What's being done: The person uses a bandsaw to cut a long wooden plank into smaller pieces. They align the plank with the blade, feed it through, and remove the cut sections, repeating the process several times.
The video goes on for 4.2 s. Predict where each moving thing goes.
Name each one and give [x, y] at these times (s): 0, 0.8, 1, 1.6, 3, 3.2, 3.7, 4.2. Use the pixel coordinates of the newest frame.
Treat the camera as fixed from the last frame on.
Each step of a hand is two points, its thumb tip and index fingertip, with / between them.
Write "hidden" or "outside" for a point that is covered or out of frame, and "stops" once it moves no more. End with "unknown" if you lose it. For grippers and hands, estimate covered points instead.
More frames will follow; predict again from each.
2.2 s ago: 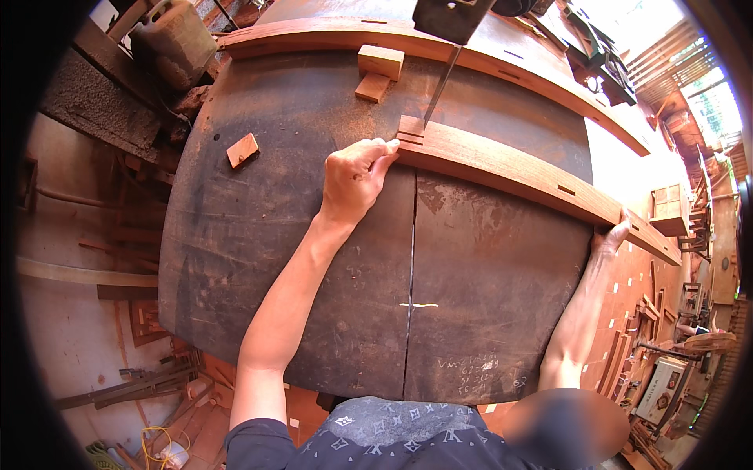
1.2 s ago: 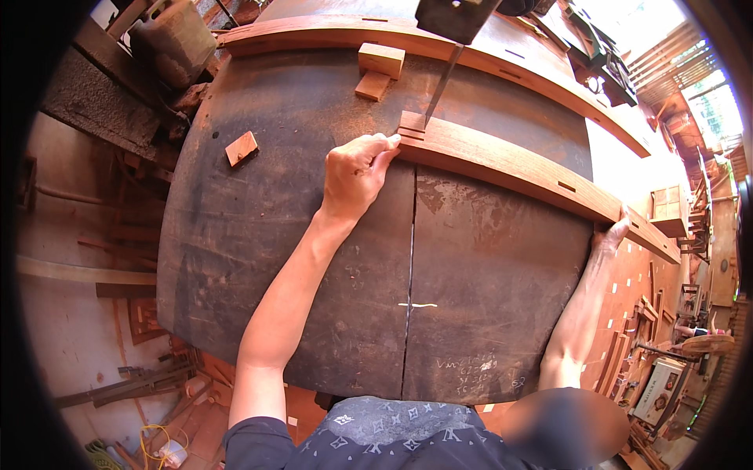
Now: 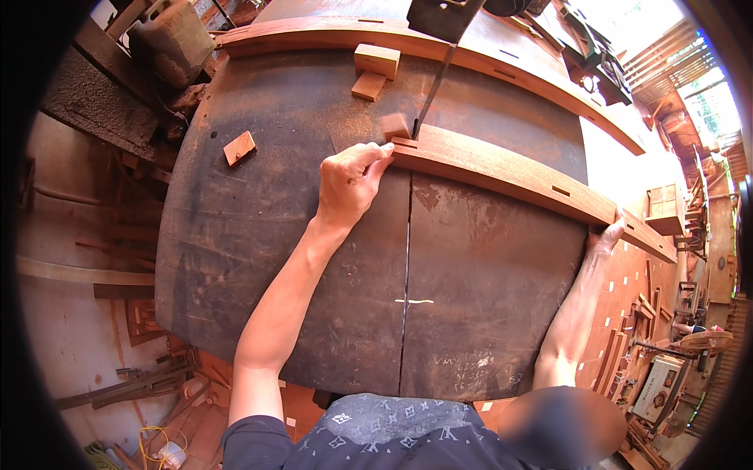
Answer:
long mortised wooden plank: [527, 180] [528, 179] [527, 174] [531, 182] [540, 207] [537, 196] [542, 184] [542, 183]
left hand: [388, 154]/[384, 151] [389, 154]/[389, 148] [389, 147]/[385, 144] [395, 164]/[389, 162] [516, 224]/[510, 175] [515, 211]/[506, 165] [519, 197]/[512, 155] [520, 193]/[513, 152]
right hand: [621, 207]/[611, 200] [621, 205]/[612, 198] [621, 204]/[612, 197] [621, 207]/[610, 199] [632, 233]/[622, 219] [627, 219]/[615, 209] [620, 204]/[609, 196] [619, 204]/[609, 197]

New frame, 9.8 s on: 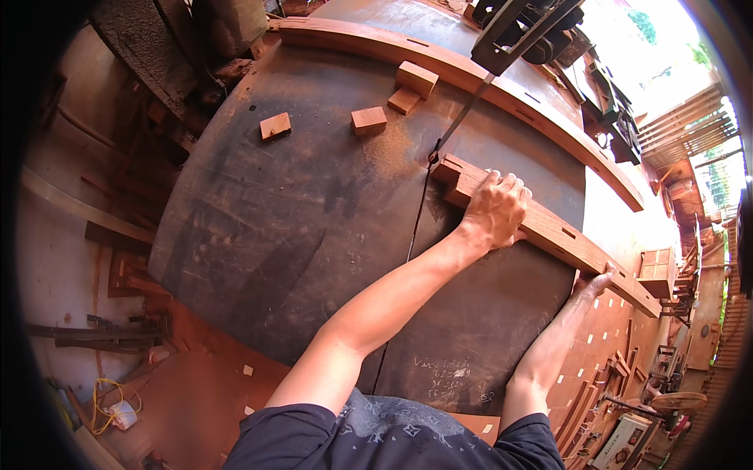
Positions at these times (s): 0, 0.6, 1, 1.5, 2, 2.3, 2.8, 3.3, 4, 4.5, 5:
long mortised wooden plank: [546, 229] [546, 228] [546, 229] [530, 251] [519, 253] stops
thick rectangular wooden block: [416, 79] [416, 79] [416, 79] [416, 79] [416, 79] [416, 79] [399, 84] [404, 148] [419, 135] [421, 137] [411, 117]
left hand: [521, 233]/[519, 192] [522, 231]/[519, 192] [521, 233]/[518, 194] [498, 262]/[493, 222] [407, 127]/[395, 108] [399, 102]/[389, 85] [389, 82]/[385, 74] [391, 141]/[400, 127] [401, 131]/[406, 115] [404, 134]/[408, 120] [422, 138]/[419, 110]
right hand: [611, 262]/[602, 256] [610, 261]/[602, 256] [610, 260]/[601, 255] [596, 248]/[614, 254] [533, 220]/[548, 210] stops

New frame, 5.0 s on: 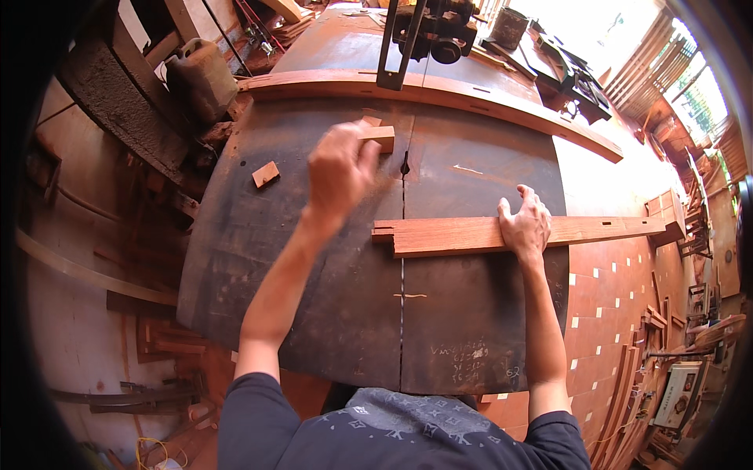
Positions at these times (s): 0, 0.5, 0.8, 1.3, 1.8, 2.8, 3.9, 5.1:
long mortised wooden plank: [507, 233] [508, 227] [520, 215] [526, 202] [528, 197] [529, 195] [565, 236] [575, 327]
left hand: [385, 155]/[376, 132] [485, 245]/[471, 208] [496, 230]/[485, 194] [503, 213]/[493, 180] [504, 208]/[492, 174] [504, 204]/[492, 170] [506, 270]/[514, 221] [574, 360]/[563, 344]
right hand: [506, 201]/[523, 187] [564, 196]/[584, 200] [594, 211]/[586, 217] [600, 212]/[592, 213] [600, 210]/[592, 210] [600, 211]/[592, 210] [540, 218]/[525, 218] [561, 331]/[549, 329]

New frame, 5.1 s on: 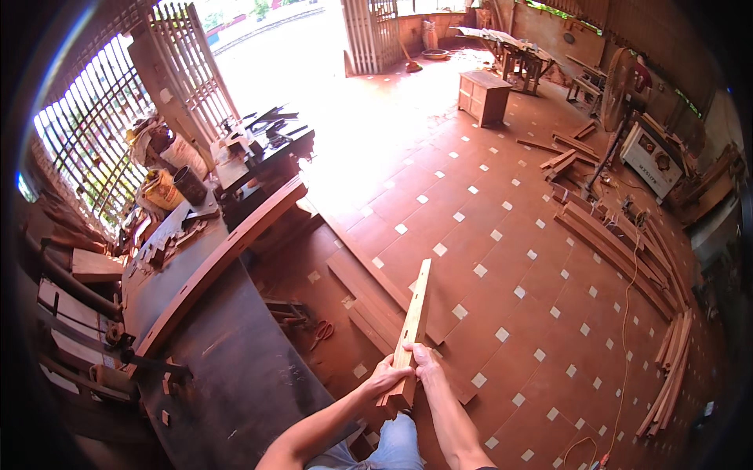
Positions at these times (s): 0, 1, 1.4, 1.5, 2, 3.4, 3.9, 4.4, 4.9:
long mortised wooden plank: [413, 329] [493, 310] [490, 311] [485, 308] [423, 261] [381, 198] [381, 198] [381, 198] hidden
long mortised wooden plank: [218, 258] [218, 258] [218, 258] [218, 258] [218, 258] [212, 296] [222, 313] [294, 331] [336, 330]
left hand: [413, 369]/[405, 358] [525, 309]/[505, 329] [540, 315]/[515, 328] [533, 308]/[511, 321] [465, 350]/[455, 357] [450, 324]/[448, 335] [360, 245]/[360, 265] [410, 270]/[397, 305] [508, 312]/[487, 342]
right hand: [402, 345]/[403, 345] [565, 336]/[566, 344] [581, 346]/[580, 350] [575, 340]/[574, 344] [477, 297]/[476, 299] [300, 209]/[286, 192] [328, 224]/[316, 217] [418, 266]/[412, 273] [312, 326]/[330, 331]

